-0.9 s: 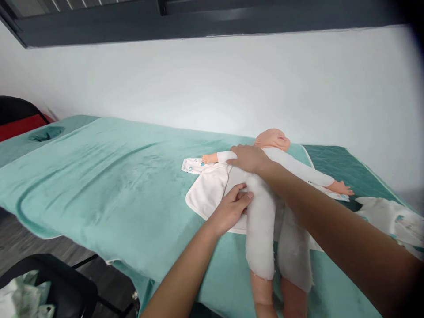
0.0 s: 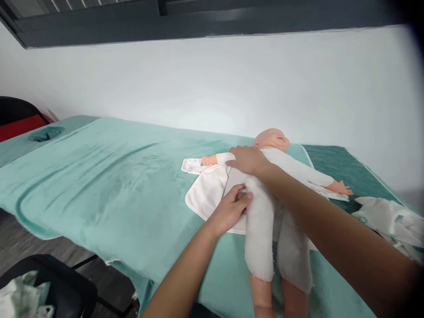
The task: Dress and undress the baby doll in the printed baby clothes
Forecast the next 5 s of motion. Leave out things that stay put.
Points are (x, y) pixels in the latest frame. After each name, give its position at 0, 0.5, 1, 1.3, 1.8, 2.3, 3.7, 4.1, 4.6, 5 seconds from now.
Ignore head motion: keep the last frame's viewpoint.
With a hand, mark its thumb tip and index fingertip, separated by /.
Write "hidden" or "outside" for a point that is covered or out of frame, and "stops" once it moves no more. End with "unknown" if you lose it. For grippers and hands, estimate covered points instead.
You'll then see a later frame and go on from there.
baby doll: (270, 196) (270, 195) (274, 195) (280, 197) (283, 199) (282, 200) (286, 190) (284, 190) (265, 190) (261, 189)
white printed baby shirt: (211, 190) (211, 190) (230, 199) (232, 197) (233, 198) (234, 199) (240, 197) (245, 200) (232, 201) (238, 195)
left hand: (253, 193)/(251, 187) (254, 190)/(252, 186) (220, 165)/(220, 169) (211, 163)/(213, 164) (209, 160)/(211, 163) (221, 163)/(225, 167) (229, 169)/(229, 169) (240, 166)/(241, 168) (248, 156)/(247, 159) (258, 151)/(255, 152)
right hand: (227, 160)/(232, 155) (228, 157)/(233, 153) (230, 158)/(234, 153) (234, 161)/(237, 156) (238, 166)/(242, 162) (234, 164)/(241, 161) (323, 170)/(314, 171) (319, 173)/(310, 172) (300, 180)/(292, 168) (291, 189)/(285, 168)

